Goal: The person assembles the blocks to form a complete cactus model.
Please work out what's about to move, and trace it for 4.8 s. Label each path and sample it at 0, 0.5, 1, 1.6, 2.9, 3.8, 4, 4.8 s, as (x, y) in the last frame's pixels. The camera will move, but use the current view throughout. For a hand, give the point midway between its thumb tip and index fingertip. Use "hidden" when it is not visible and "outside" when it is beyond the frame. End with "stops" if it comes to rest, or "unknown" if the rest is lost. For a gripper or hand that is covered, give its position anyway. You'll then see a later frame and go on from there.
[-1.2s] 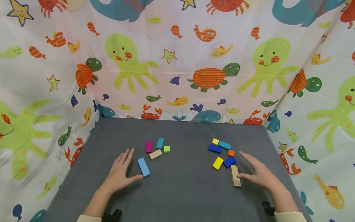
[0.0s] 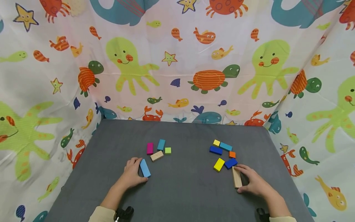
long light blue block: (145, 168) (149, 170) (156, 169) (169, 174) (186, 179) (192, 185) stops
left hand: (147, 167) (153, 169) (159, 168) (172, 173) (189, 179) (195, 184) stops

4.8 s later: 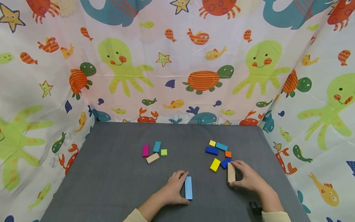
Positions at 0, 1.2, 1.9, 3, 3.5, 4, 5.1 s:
long natural wood block: (231, 173) (208, 163) (199, 161) (188, 165) stops
right hand: (229, 172) (209, 162) (199, 160) (188, 164) (187, 164) (187, 163) (208, 153)

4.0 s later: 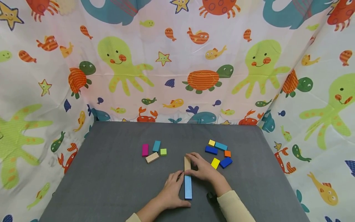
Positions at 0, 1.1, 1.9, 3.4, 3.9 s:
right hand: (187, 162) (207, 153) (227, 150) (230, 153) (229, 153)

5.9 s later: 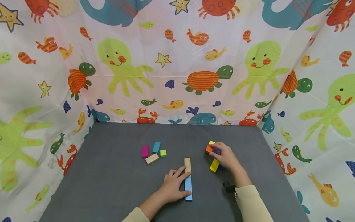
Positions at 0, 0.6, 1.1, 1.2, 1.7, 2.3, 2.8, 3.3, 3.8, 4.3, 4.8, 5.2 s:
small orange cube: (209, 149) (201, 148) (194, 150) (192, 150) (187, 152) stops
right hand: (210, 149) (201, 148) (195, 149) (193, 149) (189, 151) (188, 153) (190, 150) (197, 150) (206, 151) (215, 152) (223, 154) (228, 158)

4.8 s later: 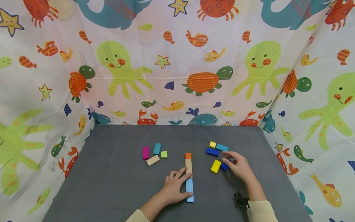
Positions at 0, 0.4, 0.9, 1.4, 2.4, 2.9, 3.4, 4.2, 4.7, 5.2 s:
dark blue block: (225, 166) (225, 166) (226, 164) (227, 163) (211, 159) (204, 159) (200, 161) (198, 162) stops
right hand: (223, 155) (229, 159) (225, 164) (225, 163) (209, 159) (203, 159) (198, 160) (196, 163) (197, 159) (205, 157)

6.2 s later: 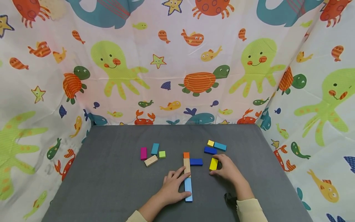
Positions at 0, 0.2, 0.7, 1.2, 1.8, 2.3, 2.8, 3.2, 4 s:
yellow rectangular block: (214, 164) (214, 164) (212, 159) (206, 154) (201, 152) (199, 152) stops
right hand: (213, 163) (213, 164) (211, 159) (205, 153) (201, 150) (199, 151) (199, 151) (198, 152) (207, 147)

